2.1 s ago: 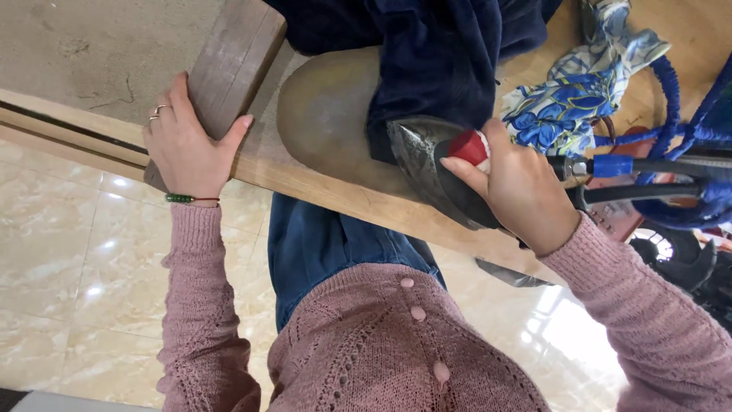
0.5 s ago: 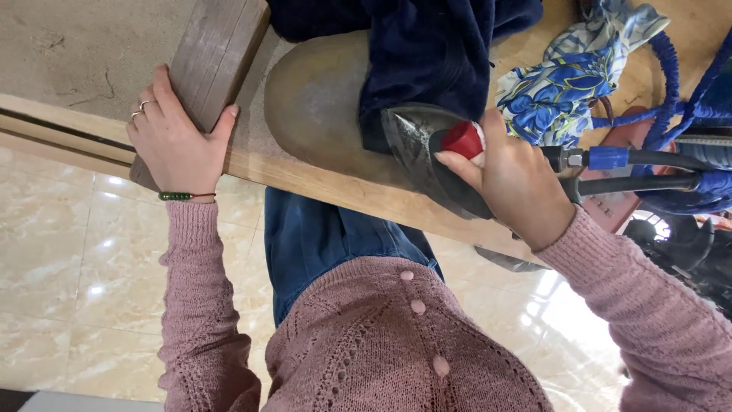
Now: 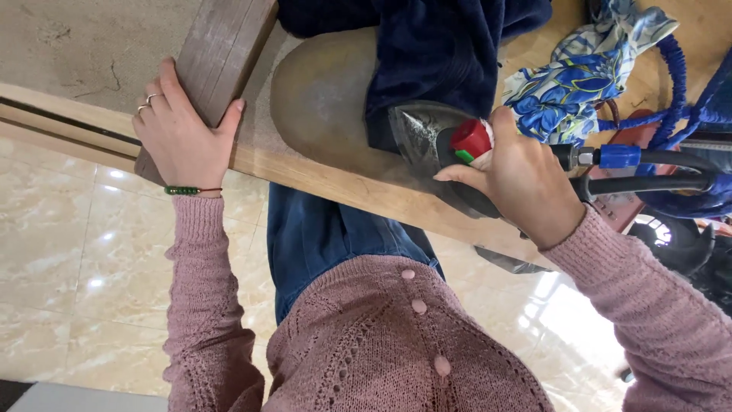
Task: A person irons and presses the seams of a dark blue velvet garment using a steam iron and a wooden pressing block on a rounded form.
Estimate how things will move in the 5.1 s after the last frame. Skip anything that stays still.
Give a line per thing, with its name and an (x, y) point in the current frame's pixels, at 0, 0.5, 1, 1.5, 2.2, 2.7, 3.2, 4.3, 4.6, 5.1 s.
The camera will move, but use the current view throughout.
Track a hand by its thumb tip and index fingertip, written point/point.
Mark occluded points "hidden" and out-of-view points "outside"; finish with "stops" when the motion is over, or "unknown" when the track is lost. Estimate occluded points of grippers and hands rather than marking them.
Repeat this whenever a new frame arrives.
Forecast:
steam iron with red handle: (467, 160) (474, 165) (488, 171) (494, 180) (503, 193) (504, 196) (509, 200) (627, 200) stops
wooden pressing block: (209, 72) (210, 74) (235, 99) (314, 138) (353, 126) (378, 127) (388, 125) (374, 135) (195, 88) (129, 75)
left hand: (243, 97)/(168, 63) (243, 98)/(169, 63) (265, 135)/(190, 89) (329, 186)/(272, 128) (363, 163)/(362, 91) (384, 170)/(370, 95) (391, 156)/(411, 91) (384, 167)/(386, 103) (222, 132)/(146, 76) (184, 100)/(113, 38)
right hand: (439, 183)/(490, 132) (455, 179)/(507, 140) (475, 182)/(526, 148) (491, 186)/(543, 151) (507, 201)/(559, 173) (511, 205)/(558, 174) (519, 209)/(559, 177) (661, 173)/(716, 138) (537, 180)/(571, 141) (481, 113)/(482, 119)

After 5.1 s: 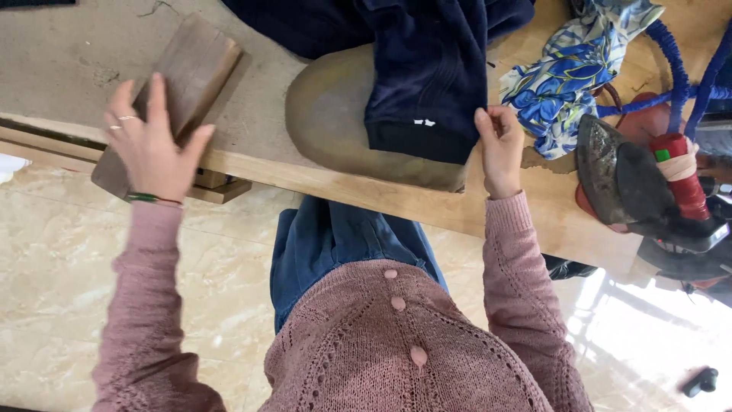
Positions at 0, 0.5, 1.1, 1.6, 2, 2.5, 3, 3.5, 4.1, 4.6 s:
dark blue velvet garment: (423, 55) (423, 62) (421, 40) (400, 45) (398, 41) (390, 50) (388, 54) (406, 35) (405, 42) (401, 48)
left hand: (214, 122)/(157, 77) (361, 101)/(368, 84) (333, 7)/outside outside (420, 172)/(424, 140) (385, 161)/(375, 152) (357, 162)/(369, 150) (434, 115)/(431, 76) (422, 142)/(441, 112) (413, 173)/(424, 147)
right hand: (479, 111)/(481, 116) (498, 130)/(503, 123) (455, 124)/(461, 121) (471, 107)/(488, 82) (455, 136)/(471, 118) (435, 157)/(446, 146) (490, 137)/(489, 129) (478, 73)/(492, 72) (443, 186)/(445, 136) (645, 160)/(663, 137)

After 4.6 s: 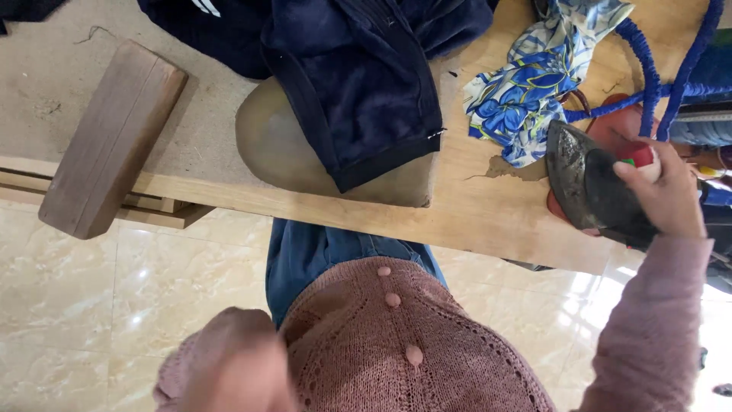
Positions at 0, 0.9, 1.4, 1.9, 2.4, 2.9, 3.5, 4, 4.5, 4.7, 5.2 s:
steam iron with red handle: (609, 185) (426, 197) (442, 213) (468, 222) (462, 208) (582, 207) (616, 189) stops
wooden pressing block: (113, 138) (113, 138) (113, 138) (113, 138) (113, 138) (118, 126) (361, 176) (166, 136) (157, 128) stops
left hand: (356, 211)/(360, 188) (310, 185)/(293, 158) (333, 260)/(309, 244) (367, 187)/(372, 158) (345, 202)/(349, 164) (167, 128)/(71, 105) (379, 197)/(409, 142) (212, 140)/(143, 96) (404, 172)/(417, 139) (400, 196)/(407, 150) (393, 154)/(397, 117)
right hand: (617, 165)/(637, 140) (428, 193)/(453, 177) (439, 208)/(466, 195) (463, 223)/(489, 210) (452, 213)/(480, 199) (594, 192)/(611, 186) (681, 152)/(710, 128) (467, 155)/(459, 141) (444, 124)/(439, 122) (437, 139)/(436, 152) (389, 75)/(398, 34)

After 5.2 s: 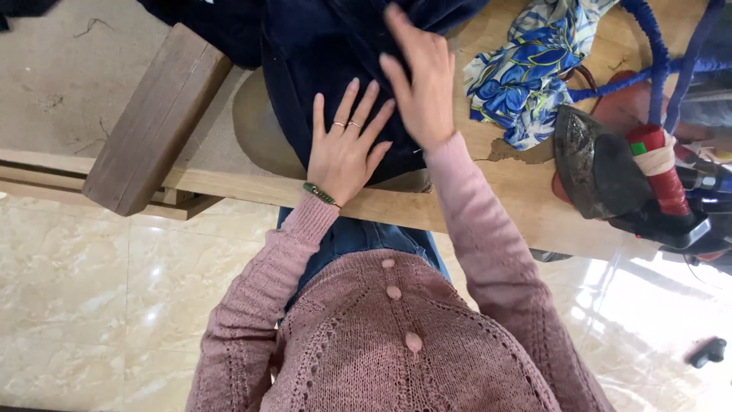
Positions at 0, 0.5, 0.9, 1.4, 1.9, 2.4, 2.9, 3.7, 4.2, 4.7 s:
steam iron with red handle: (620, 172) (620, 172) (620, 172) (620, 172) (620, 172) (609, 174) (477, 190) (436, 176) (444, 177) (456, 181)
left hand: (391, 138)/(394, 100) (391, 134)/(397, 96) (386, 126)/(384, 91) (402, 189)/(405, 164) (409, 185)/(406, 150) (400, 182)/(399, 150) (395, 182)/(392, 166) (338, 193)/(338, 166) (331, 201)/(329, 164) (330, 201)/(328, 165)
right hand: (384, 57)/(392, 14) (453, 43)/(457, 15) (426, 148)/(412, 121) (404, 145)/(408, 139) (459, 132)/(476, 109) (618, 168)/(631, 139) (476, 207)/(498, 178) (434, 198)/(456, 178) (438, 195)/(467, 175) (453, 194)/(483, 174)

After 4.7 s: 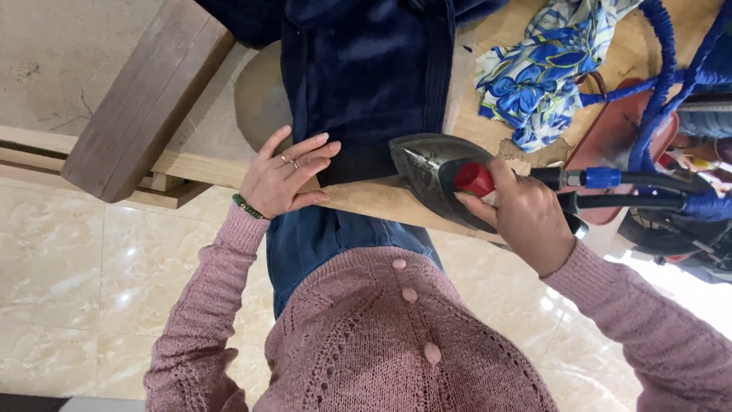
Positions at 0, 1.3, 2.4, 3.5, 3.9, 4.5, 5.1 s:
steam iron with red handle: (467, 183) (527, 199) (612, 180) stops
wooden pressing block: (149, 95) (149, 95) (387, 155) (147, 89) stops
dark blue velvet garment: (368, 59) (368, 59) (368, 59) (362, 45) (357, 48) (369, 54) (375, 45)
left hand: (333, 197)/(333, 159) (339, 215)/(331, 167) (401, 182)/(420, 123) (372, 105)/(341, 86) (304, 96)/(309, 99) (298, 97)/(305, 96) (325, 92)/(317, 77)
right hand: (462, 196)/(493, 177) (521, 191)/(551, 170) (655, 165)/(664, 117) (431, 128)/(407, 122) (395, 84)/(382, 81) (431, 78)/(413, 75) (482, 87)/(493, 63)

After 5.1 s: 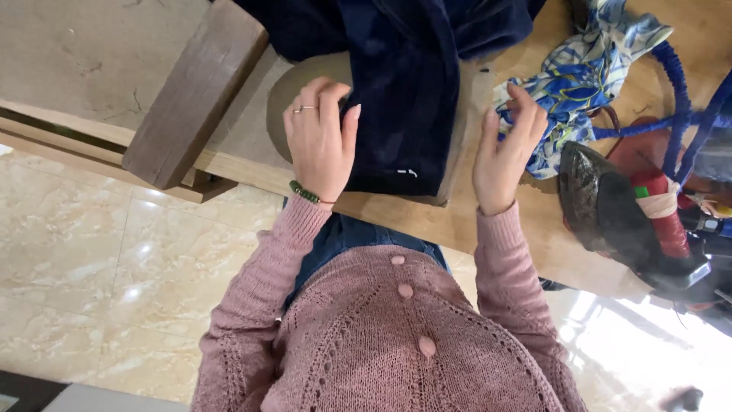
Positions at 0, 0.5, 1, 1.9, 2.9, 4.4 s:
steam iron with red handle: (623, 208) (623, 208) (623, 208) (618, 204) (493, 211) (487, 197)
dark blue velvet garment: (400, 66) (411, 63) (414, 71) (414, 80) (417, 86) (410, 92)
left hand: (352, 103)/(346, 91) (418, 145)/(429, 110) (421, 198)/(433, 170) (432, 188)/(432, 153) (425, 184)/(432, 153) (362, 142)/(355, 125)
right hand: (496, 110)/(508, 89) (457, 98)/(471, 97) (434, 163)/(439, 148) (632, 186)/(661, 165) (494, 216)/(520, 204) (491, 198)/(520, 192)

